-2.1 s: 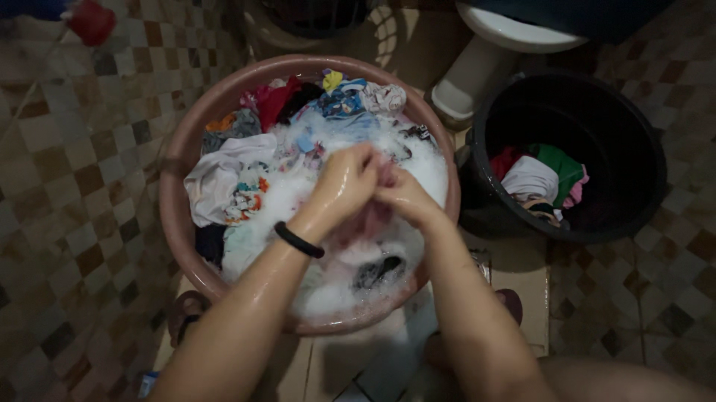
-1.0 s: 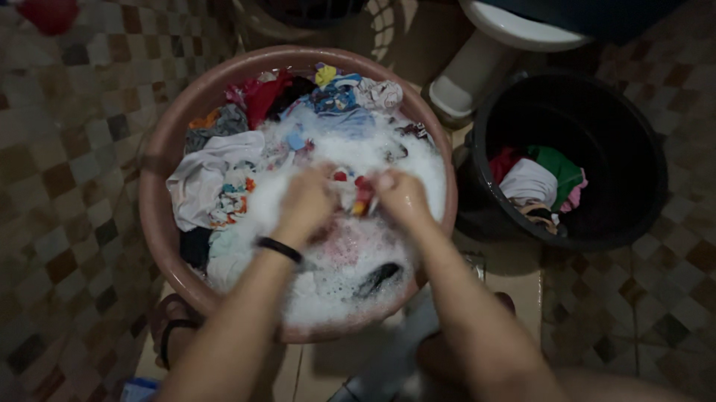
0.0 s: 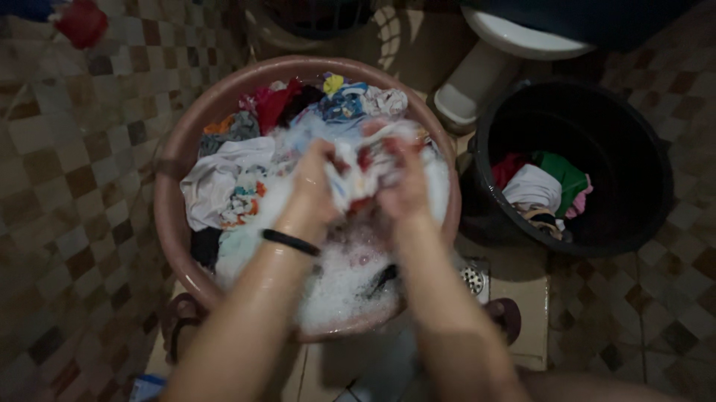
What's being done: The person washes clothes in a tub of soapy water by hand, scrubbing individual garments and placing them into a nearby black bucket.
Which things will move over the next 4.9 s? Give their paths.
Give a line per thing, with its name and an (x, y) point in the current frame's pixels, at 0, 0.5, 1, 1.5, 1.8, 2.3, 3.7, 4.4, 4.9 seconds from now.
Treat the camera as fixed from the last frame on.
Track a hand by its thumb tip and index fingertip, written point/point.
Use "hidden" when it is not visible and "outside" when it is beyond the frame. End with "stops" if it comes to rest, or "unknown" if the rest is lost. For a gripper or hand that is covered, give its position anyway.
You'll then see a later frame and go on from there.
small white garment with red print: (365, 168) (355, 186) (365, 201) (353, 179) (361, 175) (366, 206) (342, 169) (378, 177) (351, 162)
left hand: (327, 136)/(337, 144) (362, 166)/(358, 176) (355, 181)/(367, 181) (354, 162)/(359, 164) (314, 153)/(329, 150) (356, 232)/(352, 209) (357, 153)/(374, 161) (377, 174)/(377, 184) (343, 148)/(362, 152)
right hand: (388, 145)/(371, 136) (359, 174)/(357, 178) (381, 160)/(387, 170) (365, 175)/(359, 175) (409, 160)/(401, 163) (372, 227)/(378, 197) (346, 166)/(343, 164) (372, 200)/(374, 151) (345, 177)/(365, 157)

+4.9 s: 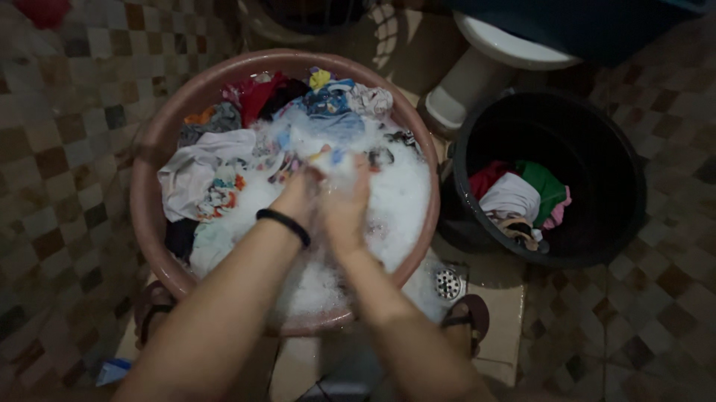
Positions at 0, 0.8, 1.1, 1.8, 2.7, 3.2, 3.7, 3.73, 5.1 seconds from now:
small white garment with red print: (330, 165) (349, 197) (355, 206) (348, 178) (337, 215) (346, 205) (358, 163) (361, 170) (338, 168)
left hand: (324, 150)/(343, 156) (355, 233)/(358, 233) (350, 201)/(349, 203) (318, 162)/(342, 155) (346, 240)/(345, 230) (314, 220)/(310, 217) (354, 174)/(355, 159) (353, 183)/(352, 170) (327, 119)/(329, 134)
right hand: (321, 180)/(342, 162) (353, 228)/(357, 223) (358, 198)/(354, 205) (376, 183)/(359, 175) (343, 235)/(355, 225) (382, 219)/(383, 211) (361, 164)/(370, 141) (360, 171)/(368, 146) (315, 181)/(350, 138)

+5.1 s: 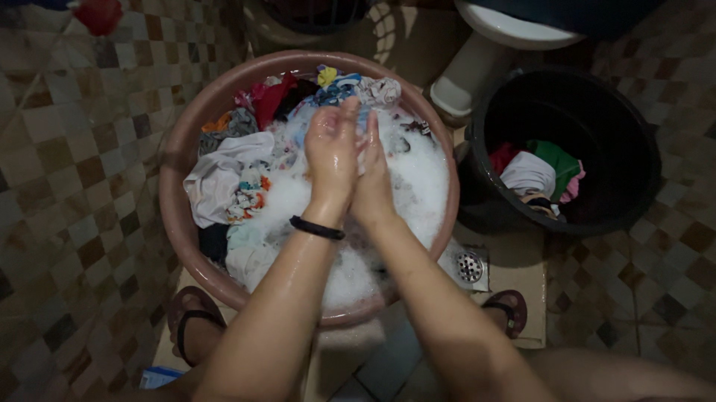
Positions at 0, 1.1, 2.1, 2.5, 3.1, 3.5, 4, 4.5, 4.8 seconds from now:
pink garment with red spots: hidden (361, 204) (374, 168) (358, 197) (361, 193) (357, 169) (335, 176) (329, 179) (341, 183)
left hand: (350, 103)/(351, 118) (360, 196)/(359, 200) (353, 150)/(354, 157) (345, 194)/(341, 197) (367, 173)/(360, 171) (331, 140)/(342, 134) (388, 176)/(373, 115) (377, 165)/(378, 142) (294, 156)/(288, 143)
right hand: (339, 167)/(371, 121) (426, 143)/(412, 135) (357, 160)/(363, 163) (365, 213)/(379, 189) (383, 153)/(374, 152) (392, 188)/(373, 189) (353, 172)/(342, 173) (326, 185)/(319, 178) (378, 169)/(368, 158)

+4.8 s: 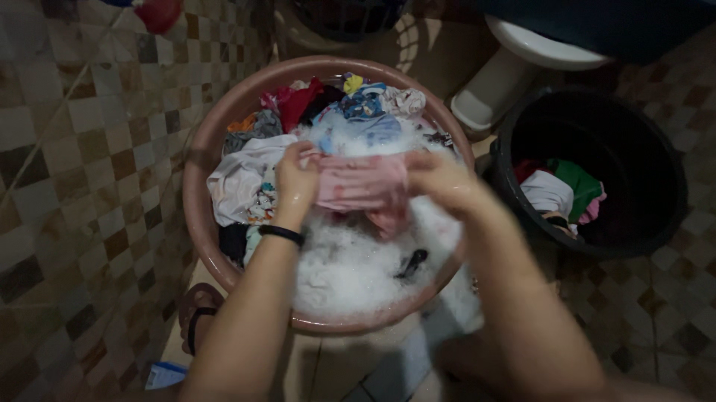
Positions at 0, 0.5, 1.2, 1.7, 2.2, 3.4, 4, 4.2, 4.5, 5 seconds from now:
pink garment with red spots: (364, 188) (380, 193) (351, 186) (372, 197) (371, 195) (381, 179) (387, 167) (398, 140) (376, 187) (393, 180)
left hand: (315, 158)/(310, 144) (360, 161)/(380, 166) (321, 125)/(335, 128) (353, 163)/(364, 170) (368, 206)/(364, 206) (373, 153)/(372, 155) (383, 185)/(374, 157) (349, 172)/(357, 162) (370, 132)/(373, 134) (359, 166)/(370, 159)
right hand: (402, 177)/(392, 165) (327, 208)/(326, 202) (280, 181)/(293, 151) (345, 179)/(355, 152) (381, 227)/(379, 209) (382, 146)/(381, 153) (414, 106)/(401, 118) (475, 86)/(451, 104) (407, 168)/(422, 146) (426, 153)/(409, 145)

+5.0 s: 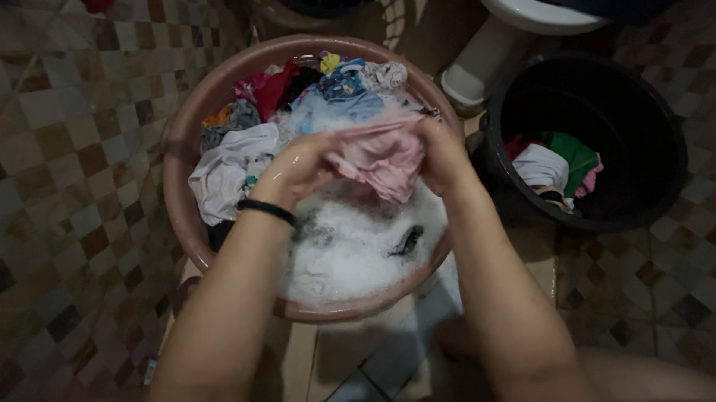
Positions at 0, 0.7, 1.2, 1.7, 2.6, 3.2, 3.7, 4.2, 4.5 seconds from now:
pink garment with red spots: (378, 159) (382, 174) (352, 176) (369, 193) (357, 119) (378, 186) (366, 184) (371, 186) (373, 188)
left hand: (342, 146)/(353, 139) (453, 192)/(459, 182) (291, 137)/(295, 142) (362, 203)/(357, 180) (317, 67)/(323, 66) (336, 143)/(355, 149) (342, 151)/(353, 157) (363, 222)/(357, 221) (374, 161)/(372, 161)
right hand: (409, 128)/(392, 121) (326, 152)/(321, 155) (405, 152)/(393, 148) (371, 224)/(380, 196) (383, 179)/(375, 155) (322, 159)/(326, 166) (396, 148)/(400, 157) (373, 205)/(372, 197) (387, 151)/(384, 144)

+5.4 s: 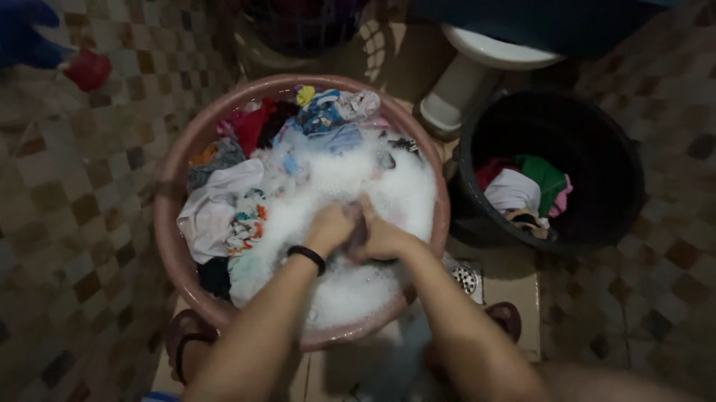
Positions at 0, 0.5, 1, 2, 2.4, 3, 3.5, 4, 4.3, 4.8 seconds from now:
pink garment with red spots: (356, 227) (315, 138) (369, 180) (365, 184) (509, 109) (496, 157) stops
small black garment: (395, 260) (395, 260) (395, 260) (395, 260) (399, 253) (366, 172) (371, 216) (364, 203) (365, 204) (369, 209)
left hand: (356, 218)/(352, 218) (269, 76)/(278, 91) (350, 160)/(369, 156) (393, 219)/(395, 213) (395, 246)/(386, 241) (309, 143)/(322, 142) (343, 182)/(352, 190) (355, 222)/(349, 221) (352, 264)/(348, 264) (372, 199)/(365, 183)
right hand: (359, 252)/(369, 209) (368, 185)/(361, 171) (407, 153)/(376, 151) (358, 169)/(355, 170) (478, 111)/(511, 90) (399, 163)/(387, 152) (367, 173)/(369, 178) (376, 199)/(389, 183) (376, 255)/(374, 236) (386, 176)/(380, 168)

